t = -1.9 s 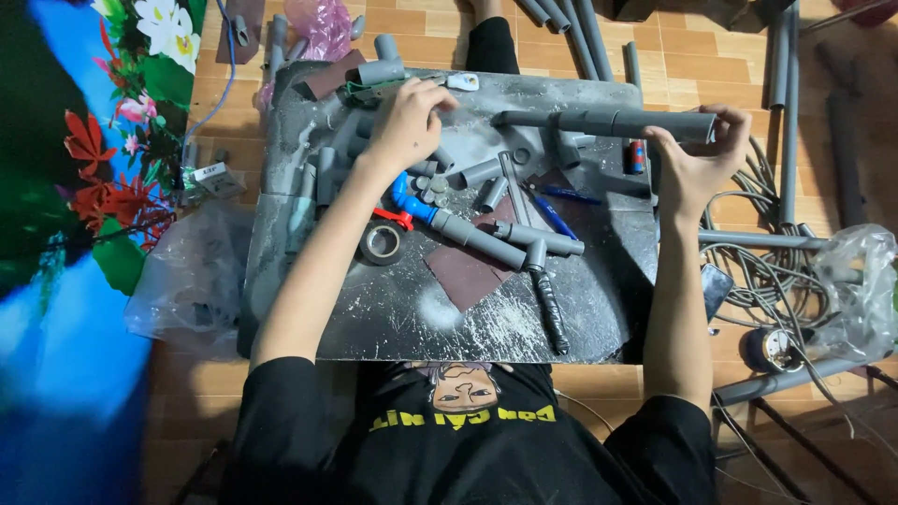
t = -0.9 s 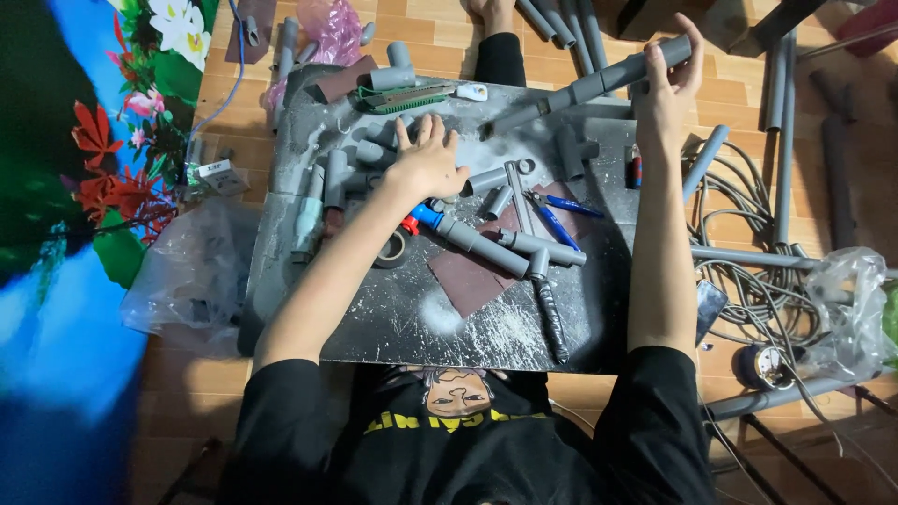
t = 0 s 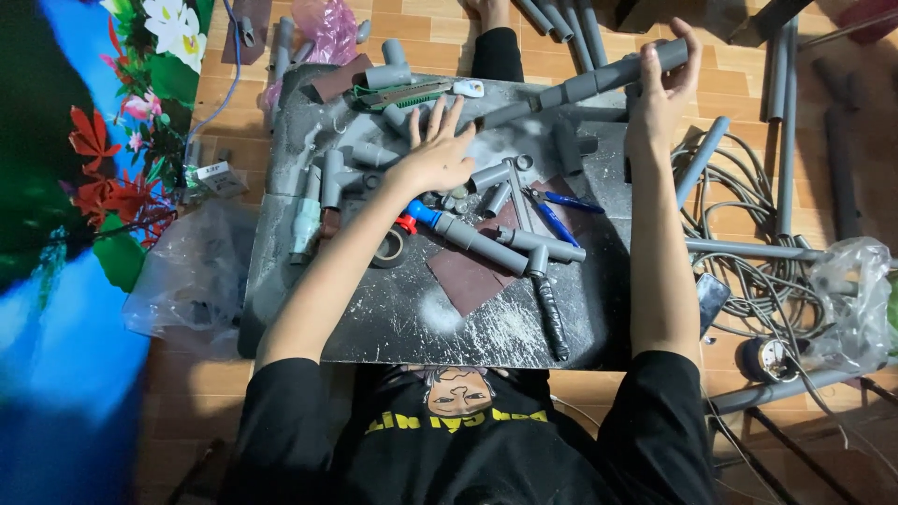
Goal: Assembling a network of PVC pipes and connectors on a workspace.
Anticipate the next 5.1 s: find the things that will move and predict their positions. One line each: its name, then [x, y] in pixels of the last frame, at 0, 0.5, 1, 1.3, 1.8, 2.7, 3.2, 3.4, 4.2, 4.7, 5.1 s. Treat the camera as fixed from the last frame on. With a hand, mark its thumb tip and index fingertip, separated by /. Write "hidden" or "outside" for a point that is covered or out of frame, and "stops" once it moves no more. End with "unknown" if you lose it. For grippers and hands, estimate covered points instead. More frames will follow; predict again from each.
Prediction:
gray PVC pipe assembly with side branch: [626, 72] [662, 65] [663, 66] [663, 68] [668, 68] [696, 75] [708, 82] [686, 103] [659, 114] [651, 114] [648, 114]
short gray pipe with flattened tip: [508, 114] [547, 70] [548, 76] [545, 80] [549, 82] [576, 57] [582, 44] [577, 57] [546, 77] [535, 77] [530, 78]
left hand: [467, 163]/[468, 126] [489, 144]/[506, 74] [473, 139]/[468, 137] [464, 139]/[470, 124] [478, 142]/[458, 111] [485, 107]/[475, 111] [509, 50]/[505, 47] [495, 41]/[501, 31] [499, 55]/[503, 55] [486, 55]/[487, 51] [484, 58]/[484, 53]
right hand: [643, 56]/[672, 27] [709, 51]/[722, 31] [711, 51]/[722, 31] [707, 52]/[721, 32] [713, 53]/[727, 29] [750, 62]/[756, 50] [776, 81]/[774, 61] [742, 102]/[719, 101] [712, 117]/[716, 99] [702, 120]/[717, 107] [704, 124]/[725, 109]

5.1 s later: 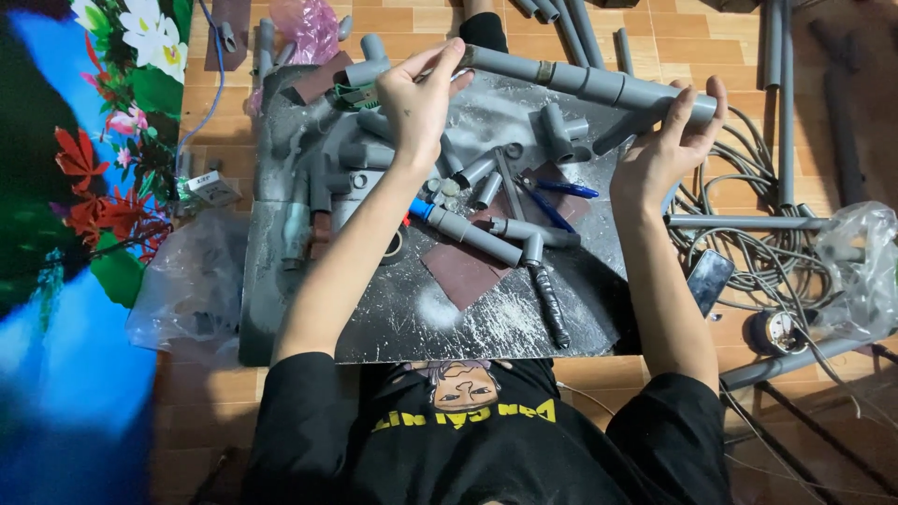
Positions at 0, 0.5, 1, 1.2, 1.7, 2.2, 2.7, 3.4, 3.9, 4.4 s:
gray PVC pipe assembly with side branch: [633, 93] [653, 95] [656, 93] [658, 92] [646, 91] [645, 93] [638, 96] [597, 106] [608, 107] [619, 107]
short gray pipe with flattened tip: [507, 65] [524, 66] [528, 68] [530, 69] [520, 72] [525, 82] [518, 93] [479, 89] [488, 92] [493, 93]
left hand: [456, 48]/[457, 42] [467, 54]/[464, 45] [466, 57]/[467, 43] [467, 60]/[468, 41] [460, 101]/[443, 29] [502, 102]/[496, 47] [499, 104]/[505, 78] [487, 89]/[504, 60] [514, 91]/[510, 64] [534, 89]/[520, 67]
right hand: [690, 100]/[712, 82] [710, 99]/[731, 79] [711, 96]/[732, 74] [715, 94]/[737, 70] [700, 91]/[719, 74] [700, 90]/[712, 72] [692, 94]/[664, 73] [641, 104]/[629, 97] [651, 109]/[632, 99] [654, 110]/[646, 99]

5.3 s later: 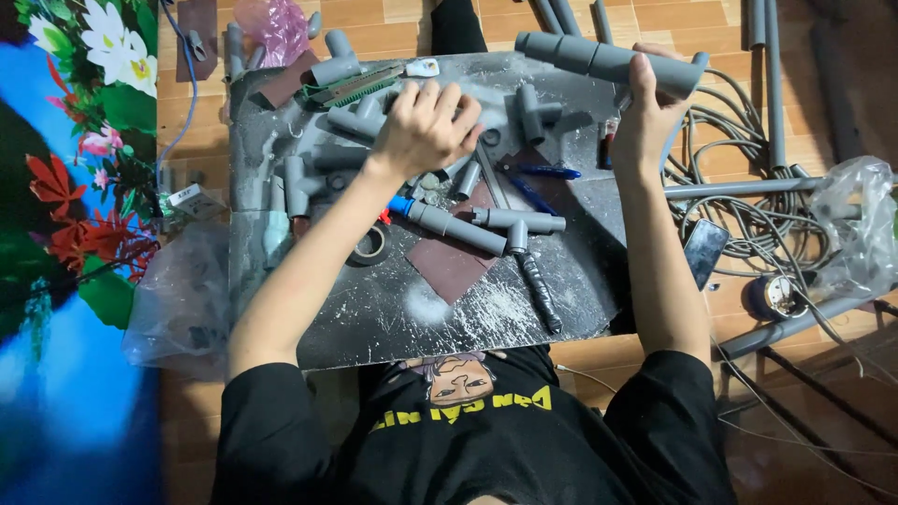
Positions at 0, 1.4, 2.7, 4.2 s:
gray PVC pipe assembly with side branch: [609, 63] [594, 69] [594, 71] [503, 176]
short gray pipe with flattened tip: [432, 119] [421, 148] [451, 114] [373, 160]
left hand: [477, 115]/[459, 96] [462, 152]/[446, 145] [454, 136]/[467, 139] [411, 192]/[405, 189]
right hand: [639, 67]/[639, 57] [616, 69]/[618, 63] [618, 71]/[619, 64] [516, 207]/[497, 179]

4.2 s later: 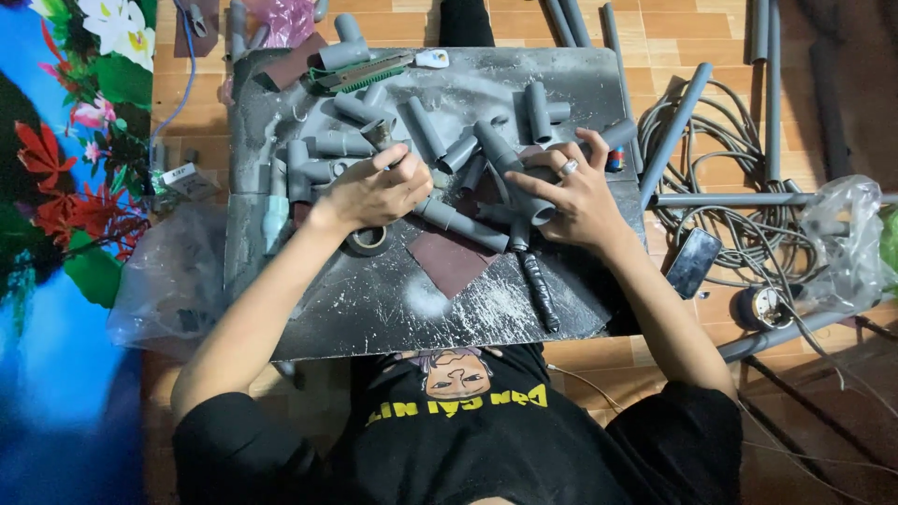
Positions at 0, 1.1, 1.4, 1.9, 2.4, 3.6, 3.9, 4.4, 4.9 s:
short gray pipe with flattened tip: [386, 146] [466, 42] [474, 61] [484, 71] [489, 84] [520, 57] [514, 60] [510, 69] [512, 72]
left hand: [423, 181]/[416, 177] [497, 106]/[494, 88] [496, 114]/[495, 100] [496, 116]/[495, 97] [498, 113]/[498, 85] [476, 92]/[492, 80] [486, 90]/[496, 77] [482, 88]/[485, 88] [482, 95]/[483, 96]
right hand: [527, 203]/[510, 174] [548, 37]/[493, 52] [522, 61]/[487, 75] [507, 79]/[488, 76] [500, 89]/[488, 71] [523, 66]/[524, 47] [515, 73]/[517, 58] [510, 78]/[510, 65] [509, 78]/[511, 68]

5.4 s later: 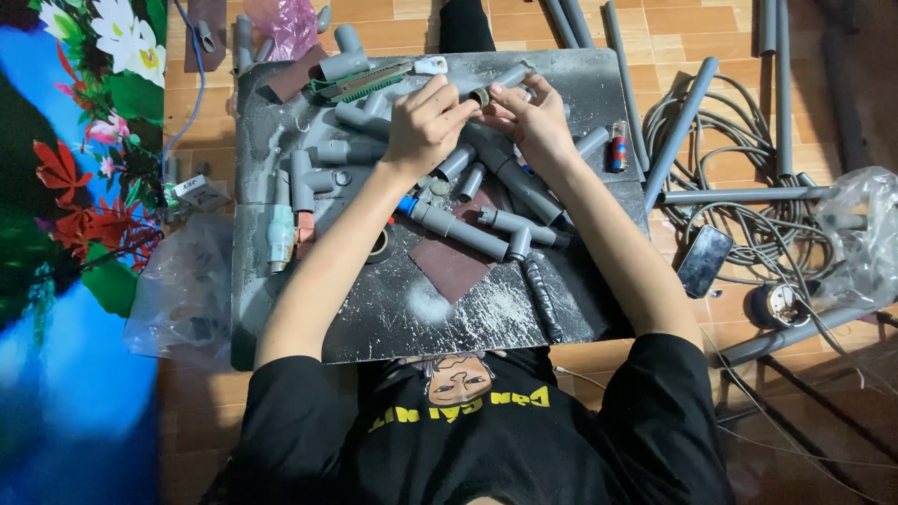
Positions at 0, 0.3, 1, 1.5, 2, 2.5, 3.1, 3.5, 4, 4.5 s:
short gray pipe with flattened tip: [505, 83] [508, 79] [509, 81] [511, 73] [499, 103] [496, 104] [495, 103] [488, 107] stops
left hand: [472, 102]/[475, 105] [473, 97]/[475, 96] [453, 104]/[451, 109] [454, 103]/[451, 109] [455, 99]/[449, 106] [450, 91]/[452, 99] [461, 85]/[461, 87] [465, 88]/[465, 89] [460, 97]/[466, 97] [458, 97]/[467, 89]
right hand: [499, 87]/[507, 80] [505, 85]/[516, 73] [493, 106]/[497, 67] [500, 102]/[499, 62] [512, 124]/[491, 96] [500, 121]/[505, 99] [499, 122]/[496, 94] [489, 126]/[484, 100] [479, 124]/[468, 94] [482, 124]/[468, 94]

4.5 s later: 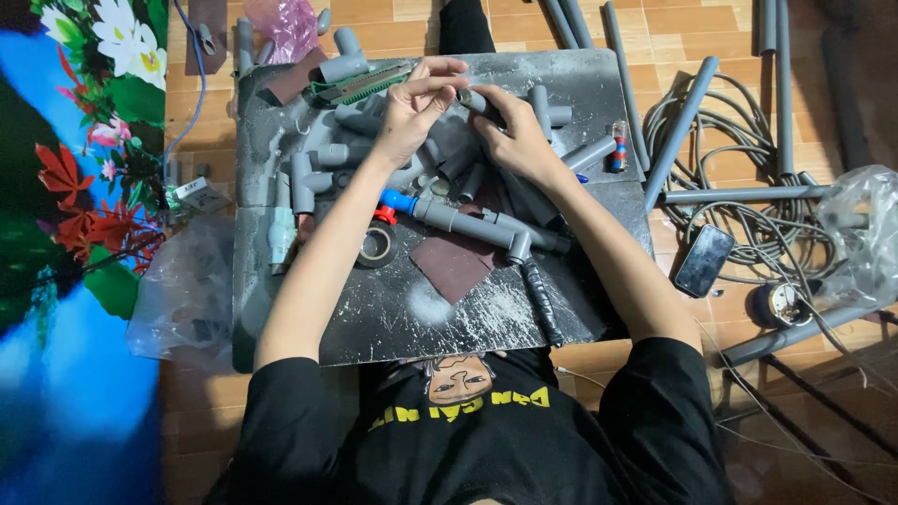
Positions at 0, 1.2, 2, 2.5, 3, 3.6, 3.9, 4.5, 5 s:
short gray pipe with flattened tip: [481, 104] [482, 104] [513, 81] [506, 82] [504, 96] [501, 92] [501, 90] [498, 101] [500, 93]
left hand: [457, 96]/[466, 88] [457, 94]/[462, 82] [455, 96]/[460, 73] [450, 109]/[461, 74] [443, 106]/[458, 65] [454, 90]/[461, 90] [455, 94]/[458, 92] [448, 105]/[451, 72] [442, 80]/[452, 80]
right hand: [481, 123]/[467, 93] [481, 125]/[470, 96] [503, 99]/[497, 72] [494, 101]/[494, 74] [483, 112]/[489, 75] [483, 110]/[488, 76] [482, 108]/[487, 74] [482, 113]/[482, 85] [485, 111]/[491, 74]

